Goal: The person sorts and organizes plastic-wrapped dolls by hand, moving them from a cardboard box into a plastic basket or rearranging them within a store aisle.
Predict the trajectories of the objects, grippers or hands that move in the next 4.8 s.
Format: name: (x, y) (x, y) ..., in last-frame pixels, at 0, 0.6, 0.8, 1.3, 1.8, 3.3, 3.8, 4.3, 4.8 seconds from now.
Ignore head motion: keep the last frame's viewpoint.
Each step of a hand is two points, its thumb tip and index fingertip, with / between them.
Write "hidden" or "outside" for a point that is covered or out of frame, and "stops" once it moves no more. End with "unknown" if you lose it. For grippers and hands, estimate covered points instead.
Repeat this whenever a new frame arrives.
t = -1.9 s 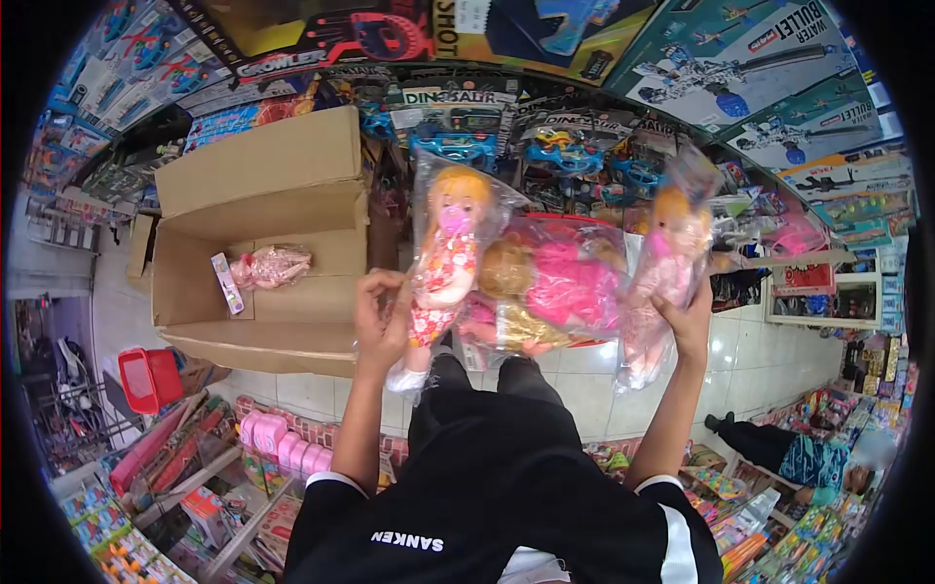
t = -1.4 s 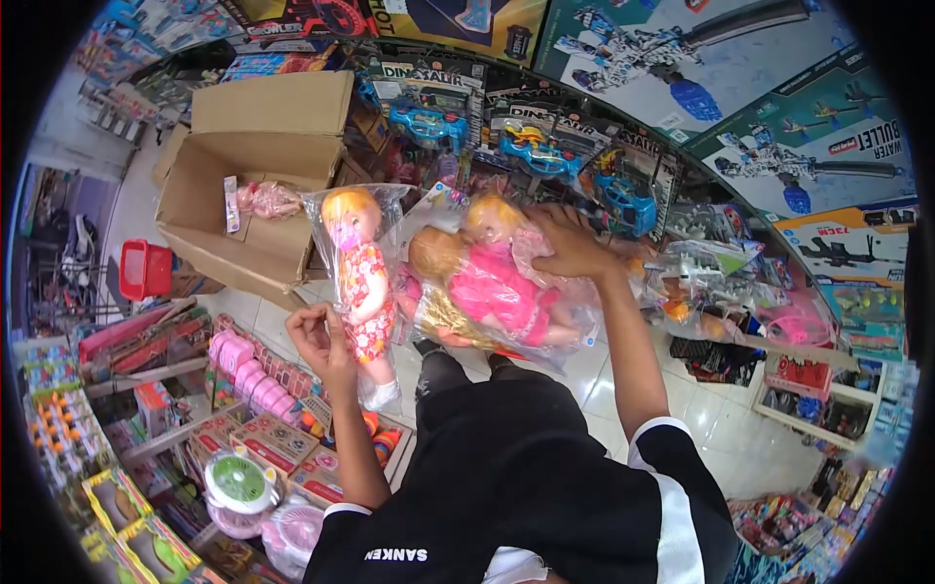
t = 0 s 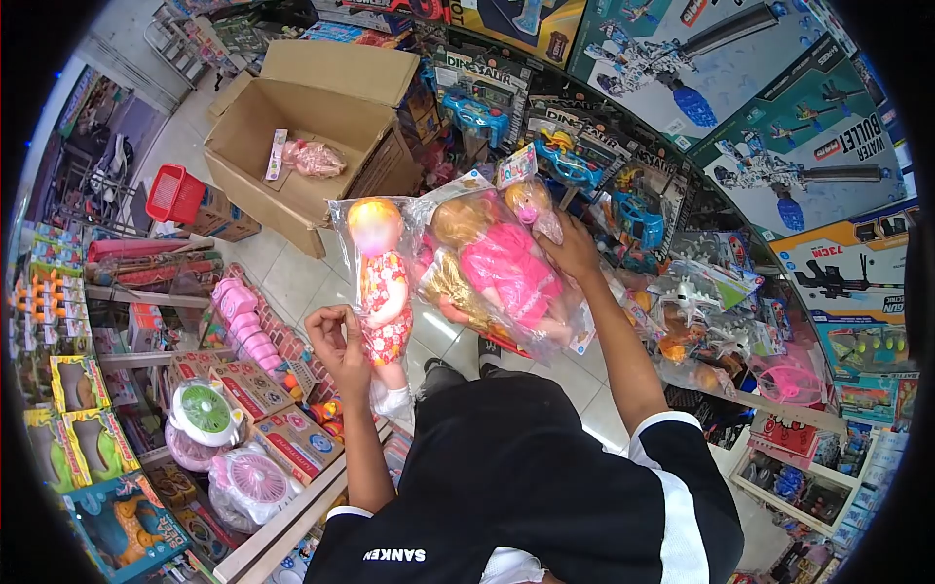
bagged blonde doll in orange floral dress: (381, 296) (383, 288) (387, 284) (436, 257) (512, 252) (530, 234) (539, 230) stops
left hand: (353, 316)/(336, 315) (351, 309)/(333, 306) (356, 305)/(339, 300) (407, 279)/(393, 276) (506, 298)/(503, 270) (515, 301)/(506, 251) (512, 295)/(494, 245) (424, 309)/(401, 283) (367, 373)/(368, 369)
right hand: (537, 236)/(558, 206) (555, 224)/(566, 204) (565, 220)/(563, 208) (473, 304)/(468, 257) (548, 257)/(540, 238) (563, 246)/(553, 223) (567, 236)/(556, 221) (563, 212)/(559, 197) (386, 350)/(383, 353)

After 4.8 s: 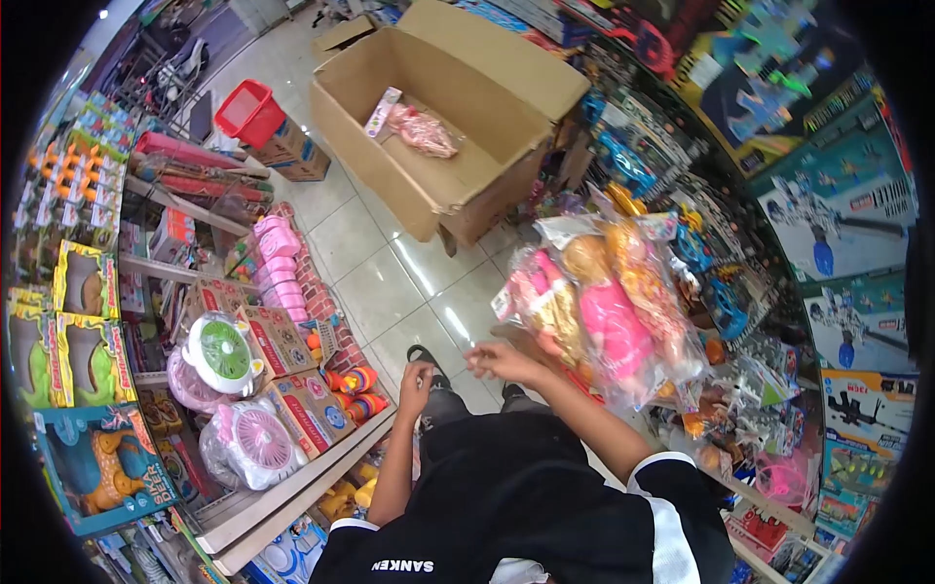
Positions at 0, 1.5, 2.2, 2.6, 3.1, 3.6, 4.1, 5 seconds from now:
bagged doll in red-and-white floral dress: (419, 130) (419, 130) (419, 130) (419, 130) (422, 135) (430, 104) (400, 76) (391, 185)
left hand: (430, 372)/(431, 367) (316, 251)/(317, 258) (338, 58)/(343, 61) (393, 44)/(393, 47) (405, 119)/(402, 127) (414, 97)/(408, 107) (386, 68)/(404, 87) (329, 233)/(350, 207)
right hand: (473, 360)/(465, 361) (480, 298)/(492, 306) (486, 345)/(489, 348) (473, 82)/(483, 79) (440, 132)/(451, 154) (447, 102)/(453, 111) (378, 107)/(396, 96) (363, 219)/(388, 195)

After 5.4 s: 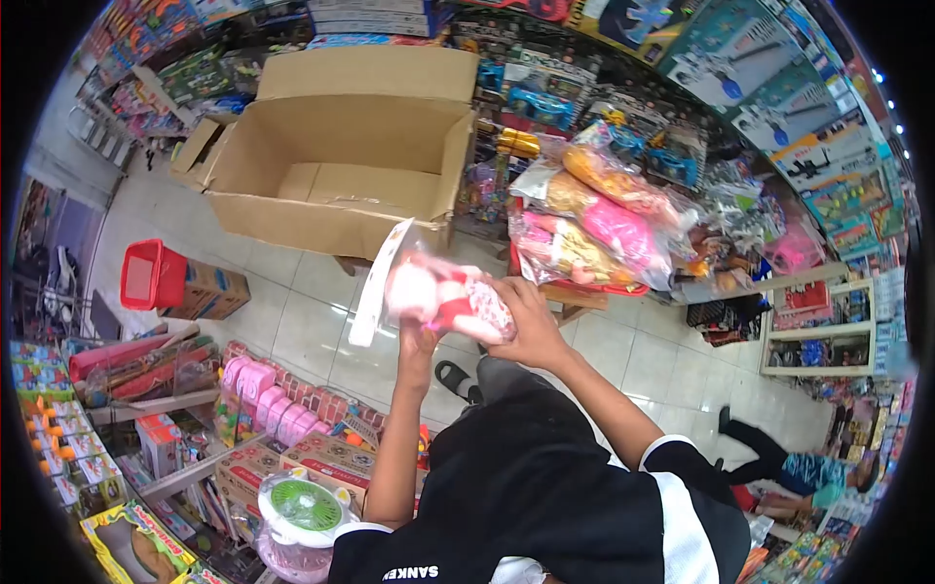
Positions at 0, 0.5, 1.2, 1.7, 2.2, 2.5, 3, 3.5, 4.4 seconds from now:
bagged blonde doll in orange floral dress: (621, 185) (621, 185) (621, 185) (621, 185) (621, 185) (620, 195) (637, 203) (694, 289) (707, 419)
bagged blonde doll in pale pink dress: hidden hidden hidden hidden hidden hidden hidden (676, 282) (687, 421)
bagged doll in red-and-white floral dress: (453, 299) (565, 280) (628, 239) (617, 248) (617, 248) (612, 253) (629, 257) (676, 335) (694, 422)
red plastic basket of bagged dolls: (584, 238) (584, 238) (584, 238) (584, 238) (589, 243) (584, 242) (595, 247) (643, 315) (672, 410)
left hand: (428, 326)/(416, 291) (517, 277)/(517, 265) (590, 254)/(575, 257) (510, 363)/(503, 364) (473, 243)/(478, 250) (485, 214)/(491, 217) (509, 212)/(507, 211) (586, 257)/(582, 252) (691, 363)/(690, 358)
right hand: (493, 346)/(493, 281) (632, 297)/(634, 273) (685, 261)/(689, 241) (647, 304)/(642, 304) (669, 257)/(654, 256) (655, 257)/(646, 261) (663, 262)/(652, 266) (688, 351)/(680, 346) (661, 460)/(655, 453)

